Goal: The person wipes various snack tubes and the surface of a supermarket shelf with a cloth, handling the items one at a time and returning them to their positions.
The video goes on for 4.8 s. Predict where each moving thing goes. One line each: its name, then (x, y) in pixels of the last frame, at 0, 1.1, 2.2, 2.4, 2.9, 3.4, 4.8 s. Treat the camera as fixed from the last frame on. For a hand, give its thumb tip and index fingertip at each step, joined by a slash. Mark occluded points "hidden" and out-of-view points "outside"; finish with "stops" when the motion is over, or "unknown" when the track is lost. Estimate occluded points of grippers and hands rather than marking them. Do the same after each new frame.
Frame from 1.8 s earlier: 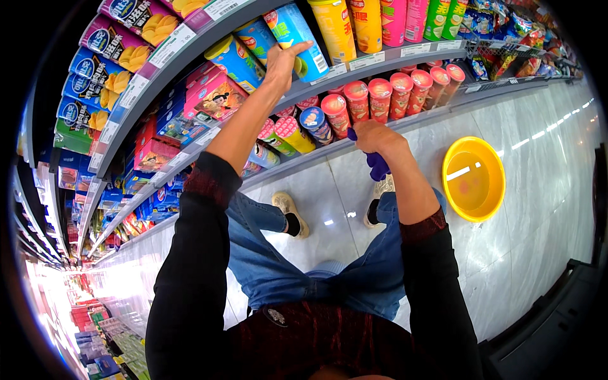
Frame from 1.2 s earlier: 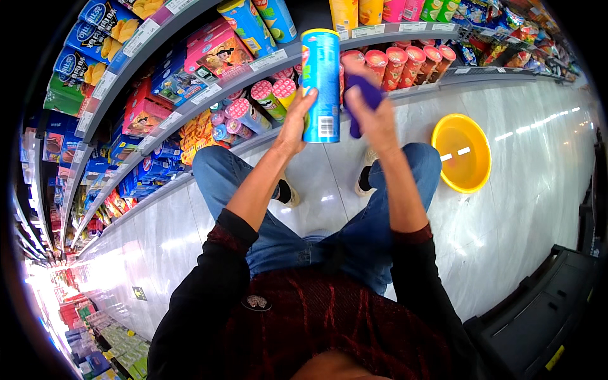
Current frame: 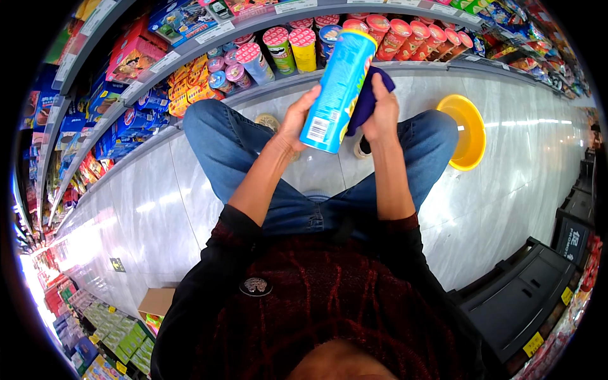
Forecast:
blue Lay's lime chip tube: (338, 91) (315, 81) (321, 89) (337, 101) (341, 91) (338, 103) outside
purple cloth: (369, 97) (339, 98) (336, 86) (370, 98) (362, 109) (351, 80) (395, 77)
left hand: (313, 84)/(341, 94) (295, 83)/(323, 90) (301, 86)/(320, 92) (318, 91)/(342, 98) (318, 81)/(323, 73) (321, 86)/(338, 98) outside
right hand: (377, 73)/(365, 67) (302, 134)/(292, 108) (315, 103)/(309, 83) (377, 73)/(374, 63) (359, 87)/(354, 79) (335, 91)/(338, 68) (391, 64)/(391, 57)

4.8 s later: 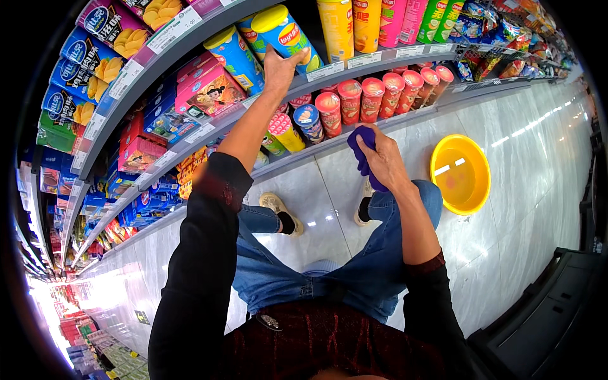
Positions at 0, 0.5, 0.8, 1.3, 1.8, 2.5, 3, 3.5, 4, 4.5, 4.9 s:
blue Lay's lime chip tube: (288, 40) (304, 32) stops
purple cloth: (366, 155) (365, 153) (367, 158) (367, 159) (378, 161) (383, 163) (440, 201) (458, 208) (445, 201) stops
left hand: (309, 50)/(289, 39) (312, 52)/(295, 48) (291, 87)/(281, 75) (254, 163)/(258, 156) (235, 170)/(241, 163) (347, 81)/(349, 63) (401, 14)/outside unknown
right hand: (359, 143)/(360, 133) (357, 140)/(358, 129) (360, 140)/(362, 127) (366, 129)/(362, 131) (377, 130)/(372, 134) (372, 154)/(375, 147) (456, 176)/(457, 170) (469, 195)/(471, 191) (456, 186)/(458, 181) stops

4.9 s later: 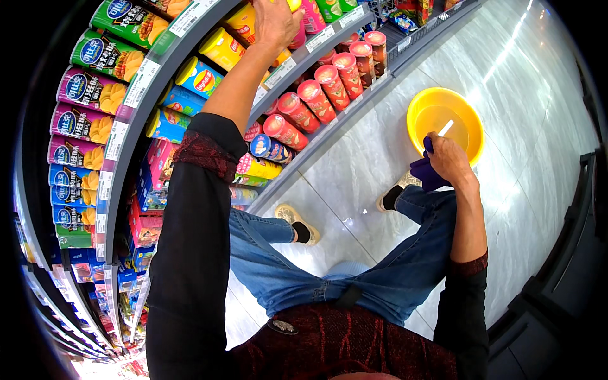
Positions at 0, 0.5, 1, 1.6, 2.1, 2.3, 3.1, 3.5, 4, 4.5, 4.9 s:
pink Lay's chip tube: (295, 27) (295, 23) (301, 176) (324, 197) (318, 191) (307, 188) (318, 212) (290, 192) (290, 206) (300, 201) (295, 206)
purple cloth: (427, 169) (424, 166) (371, 152) (354, 201) (344, 187) (326, 198) (326, 180) (304, 204) (351, 183) (311, 208) (303, 211)
left hand: (300, 9)/outside (302, 24)/outside (269, 113)/(275, 103) (312, 148)/(315, 134) (313, 171)/(316, 154) (299, 169)/(315, 158) (306, 182)/(326, 180) (281, 172)/(308, 168) (278, 177)/(312, 170) (283, 175)/(308, 172) (283, 178)/(315, 178)
right hand: (432, 152)/(431, 140) (427, 146)/(429, 138) (382, 123)/(370, 128) (332, 188)/(330, 171) (332, 198)/(331, 175) (317, 241)/(300, 224) (317, 204)/(306, 183) (305, 233)/(291, 217) (364, 161)/(352, 156) (300, 227)/(292, 204) (297, 233)/(281, 217)

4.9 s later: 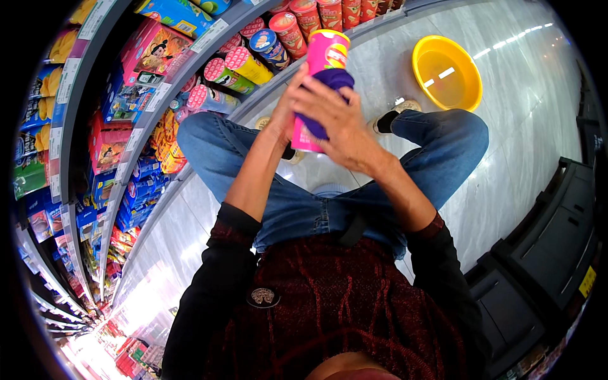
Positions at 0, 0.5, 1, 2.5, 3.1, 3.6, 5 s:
pink Lay's chip tube: (318, 91) (300, 83) (318, 99) outside outside outside hidden
purple cloth: (326, 100) (317, 100) (378, 87) (425, 70) (422, 67) (431, 75) (412, 126)
left hand: (299, 65)/(332, 74) (282, 59)/(318, 65) (302, 76)/(329, 83) outside outside outside (348, 36)/(354, 37)
right hand: (312, 127)/(299, 103) (306, 133)/(297, 109) (371, 64)/(361, 63) (422, 63)/(423, 50) (420, 65)/(420, 50) (427, 55)/(428, 46) (404, 101)/(414, 92)

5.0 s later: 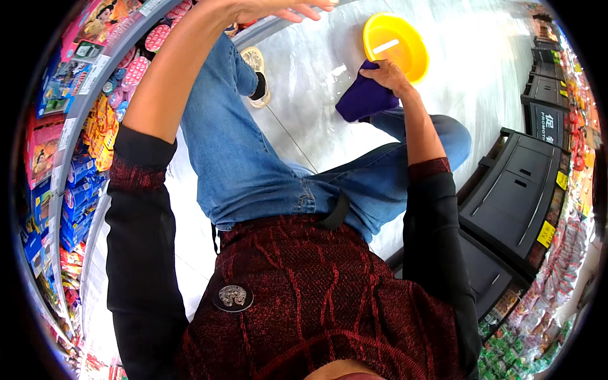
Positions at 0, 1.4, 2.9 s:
purple cloth: (366, 95) (325, 78) (331, 47)
left hand: outside/(334, 2) (435, 94)/(428, 92) (417, 69)/(409, 67)
right hand: (360, 71)/(369, 63) (322, 98)/(314, 78) (319, 48)/(325, 32)

